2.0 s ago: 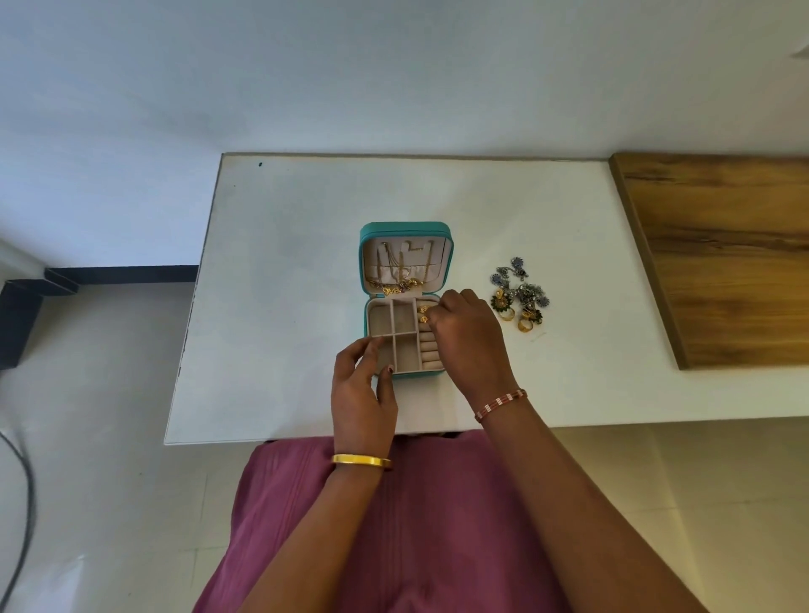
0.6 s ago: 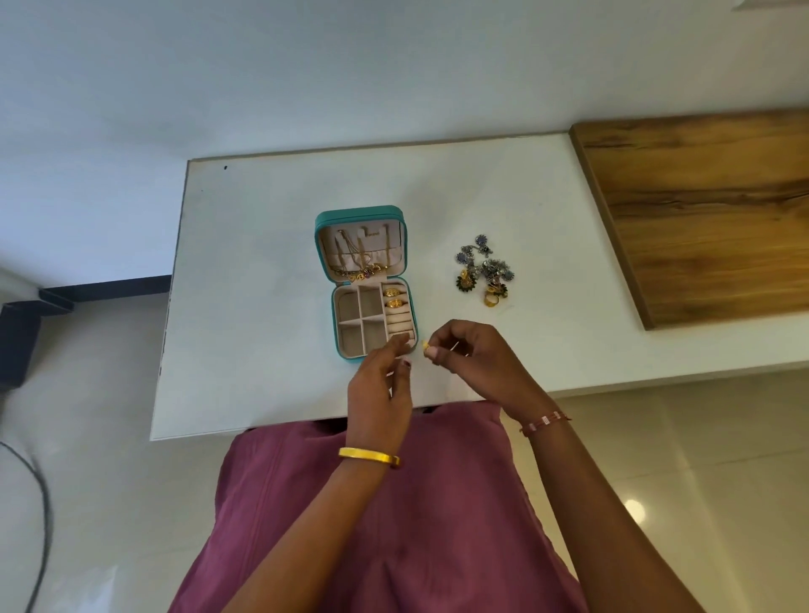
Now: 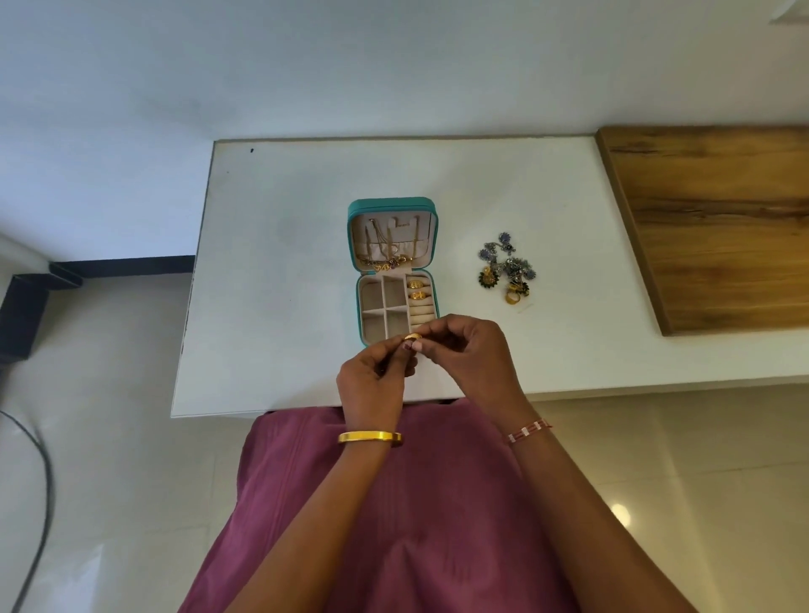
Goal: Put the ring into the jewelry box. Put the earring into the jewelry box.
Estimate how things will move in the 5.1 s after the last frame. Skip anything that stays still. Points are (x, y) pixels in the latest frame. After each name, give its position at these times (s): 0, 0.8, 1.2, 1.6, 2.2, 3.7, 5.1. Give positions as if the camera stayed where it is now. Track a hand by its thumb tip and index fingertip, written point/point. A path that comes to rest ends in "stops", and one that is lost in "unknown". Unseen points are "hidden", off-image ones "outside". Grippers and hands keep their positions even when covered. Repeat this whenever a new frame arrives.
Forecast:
gold ring: (411, 337) (415, 304) stops
gold ring: (512, 297) (512, 297) (511, 294) (510, 291) (474, 331) (424, 309) (422, 310)
gold earring with black beads: (518, 288) (518, 288) (518, 288) (518, 288) (469, 332) hidden (455, 341)
left hand: (404, 343)/(406, 328) (377, 345)/(365, 316) (379, 344)/(382, 311) (453, 337)/(464, 317) (430, 354)/(437, 334) (374, 360)/(367, 325) (407, 368)/(413, 347)
right hand: (413, 343)/(412, 331) (433, 323)/(427, 315) (462, 307)/(457, 285) (511, 308)/(511, 288) (478, 327)/(477, 329) (430, 313)/(431, 311) (455, 345)/(464, 328)

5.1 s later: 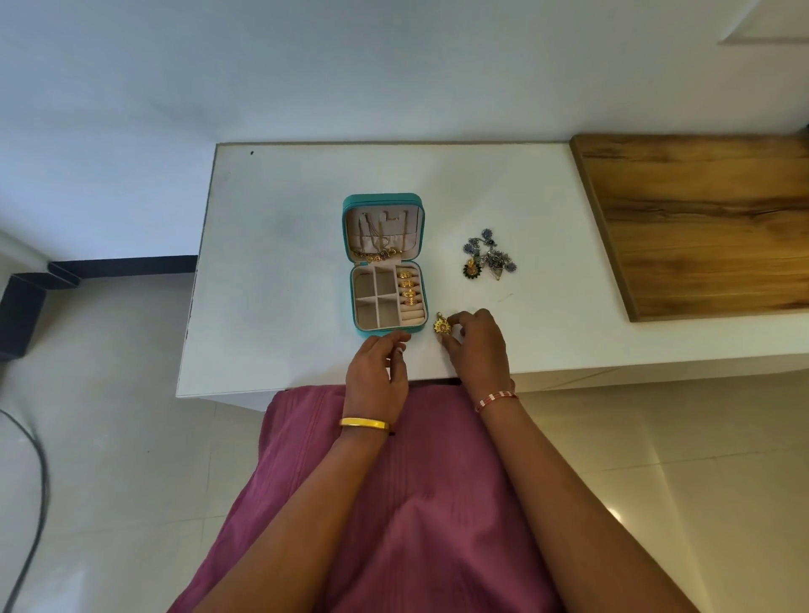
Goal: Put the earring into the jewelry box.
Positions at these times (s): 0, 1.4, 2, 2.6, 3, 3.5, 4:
gold earring with black beads: (441, 326) (408, 352) (443, 309) (414, 335) (396, 351) (399, 358) (363, 330)
gold earring with black beads: (471, 268) (471, 268) (471, 269) (445, 319) (445, 327) (440, 337) (398, 314)
left hand: (397, 348)/(402, 331) (398, 355)/(403, 339) (438, 313)/(450, 294) (413, 336)/(417, 320) (405, 349)/(406, 338) (394, 344)/(395, 334) (358, 320)/(358, 308)
right hand: (442, 331)/(450, 315) (416, 351)/(412, 329) (472, 284)/(472, 270) (452, 324)/(443, 318) (442, 329)/(444, 319) (440, 331)/(434, 321) (403, 306)/(399, 299)

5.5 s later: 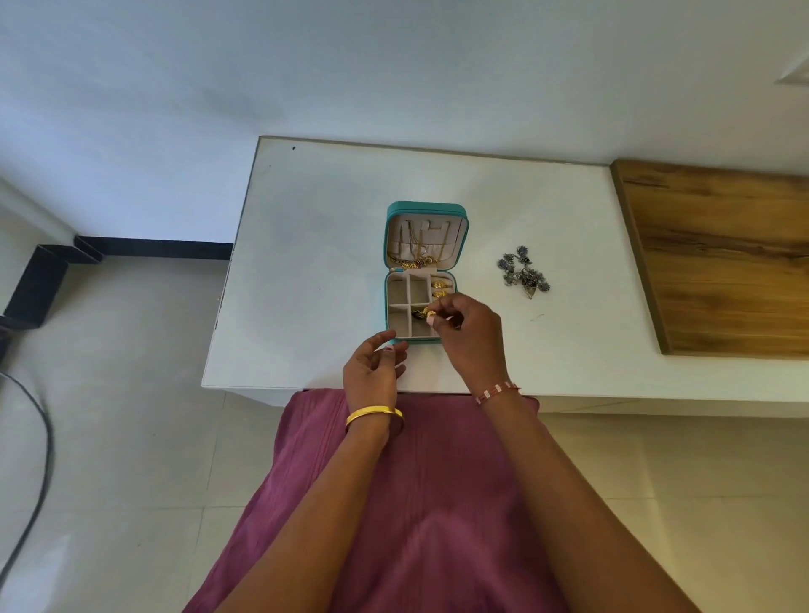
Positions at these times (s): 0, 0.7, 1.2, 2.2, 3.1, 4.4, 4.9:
small pale earring: hidden hidden hidden hidden (491, 327) (453, 334) (437, 351)
left hand: (387, 347)/(393, 329) (391, 348)/(395, 333) (392, 349)/(397, 333) (495, 329)/(516, 319) (482, 325)/(492, 309) (450, 330)/(449, 320) (434, 346)/(432, 335)
right hand: (433, 316)/(430, 308) (427, 317)/(421, 308) (436, 313)/(434, 307) (528, 308)/(530, 294) (496, 324)/(498, 315) (497, 303)/(495, 301) (486, 324)/(483, 314)

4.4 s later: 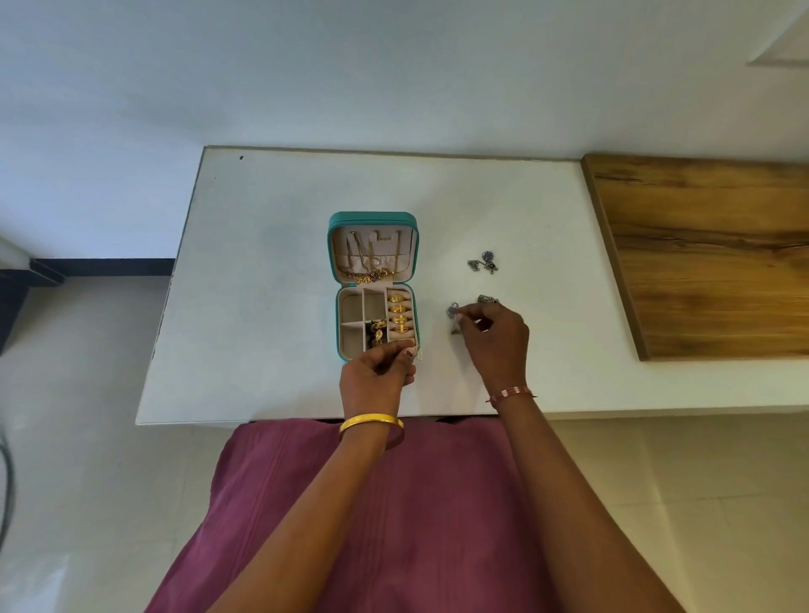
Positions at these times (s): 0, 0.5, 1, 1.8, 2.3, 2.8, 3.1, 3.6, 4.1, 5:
small pale earring: (410, 353) (392, 372) (340, 359) (346, 358) (358, 348) (352, 338) stops
small pale earring: (455, 327) (441, 332) (367, 334) (356, 337) (349, 339) stops
silver drop earring: (454, 310) (454, 310) (454, 310) (454, 310) (454, 310) (454, 310) (453, 315) (452, 324) (430, 364) (441, 427)
left hand: (406, 349)/(406, 338) (388, 368)/(387, 356) (329, 365)/(332, 343) (343, 368)/(330, 338) (344, 369)/(328, 334) (324, 365)/(330, 344) (344, 371)/(355, 354) (421, 371)/(440, 360) (419, 374)/(424, 344) (459, 377)/(468, 376)
right hand: (459, 315)/(458, 313) (445, 340)/(443, 328) (380, 334)/(371, 328) (348, 345)/(343, 337) (364, 341)/(354, 333) (356, 327)/(349, 318) (426, 336)/(416, 327) (454, 350)/(454, 329) (438, 362)/(432, 353) (500, 341)/(512, 329)

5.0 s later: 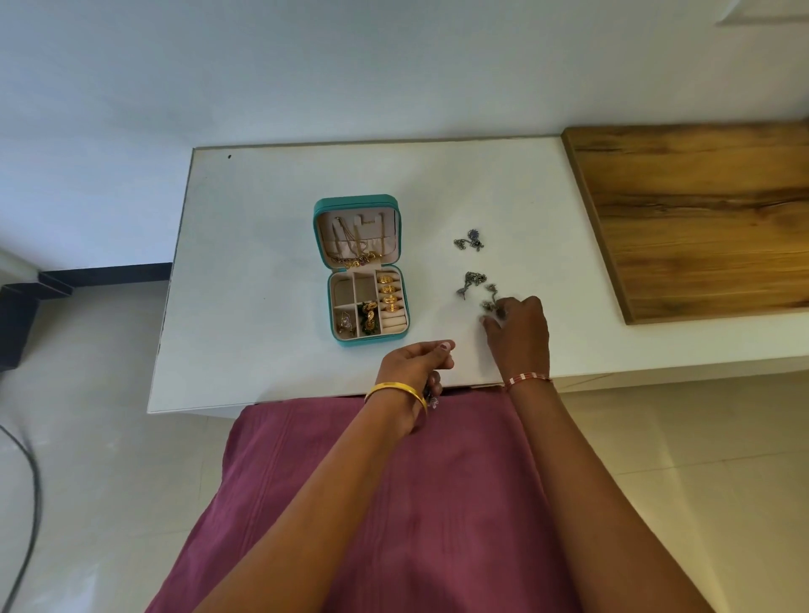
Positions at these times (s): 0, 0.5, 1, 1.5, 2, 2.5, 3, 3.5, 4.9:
silver drop earring: (432, 396) (418, 402) (347, 356) (316, 311) (334, 311) (354, 282) (361, 282) (363, 293) (363, 293)
silver drop earring: (493, 302) (469, 324) (406, 292) (365, 273) (362, 291) stops
silver drop earring: (471, 282) (471, 282) (471, 282) (471, 282) (471, 282) (471, 282) (471, 282) (471, 282) (427, 287)
left hand: (449, 349)/(457, 348) (431, 360)/(438, 353) (344, 312)/(350, 309) (314, 286)/(318, 277) (324, 295)/(326, 284) (343, 294)/(345, 284) (338, 285)/(348, 274) (400, 314)/(417, 302) (417, 273)/(420, 265)
right hand: (488, 315)/(500, 302) (480, 319)/(475, 320) (411, 286)/(403, 277) (365, 270)/(363, 265) (345, 329)/(342, 320) (366, 272)/(367, 270) (372, 263)/(371, 258) (483, 297)/(485, 295) (429, 282)/(431, 285)

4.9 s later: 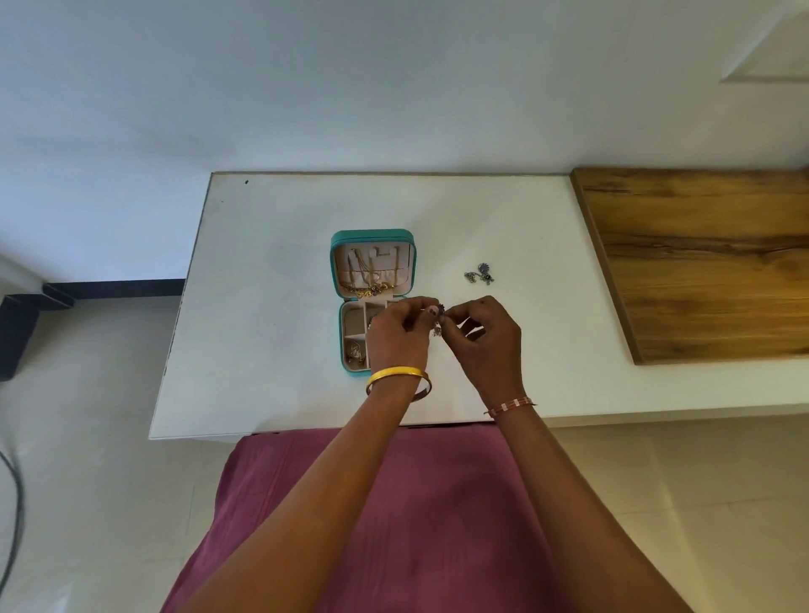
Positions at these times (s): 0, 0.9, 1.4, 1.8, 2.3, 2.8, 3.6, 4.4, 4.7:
silver drop earring: (439, 320) (426, 327) (411, 357) (371, 377) (314, 351) (318, 353) (354, 312) (348, 320) (348, 320)
silver drop earring: (480, 274) (456, 318) (450, 335) (439, 332) (358, 312) (345, 324) stops
left hand: (430, 307)/(434, 299) (414, 305)/(421, 303) (397, 340)/(405, 332) (358, 357)/(363, 351) (303, 340)/(306, 335) (308, 342)/(311, 336) (313, 358)/(323, 349) (306, 356)/(316, 346) (327, 378)/(332, 364)
right hand: (442, 317)/(444, 319) (464, 349)/(452, 325) (461, 329)/(459, 321) (448, 319)/(448, 319) (368, 297)/(365, 297) (362, 303)/(358, 298) (359, 301)/(361, 300) (395, 300)/(394, 300) (435, 352)/(435, 348)

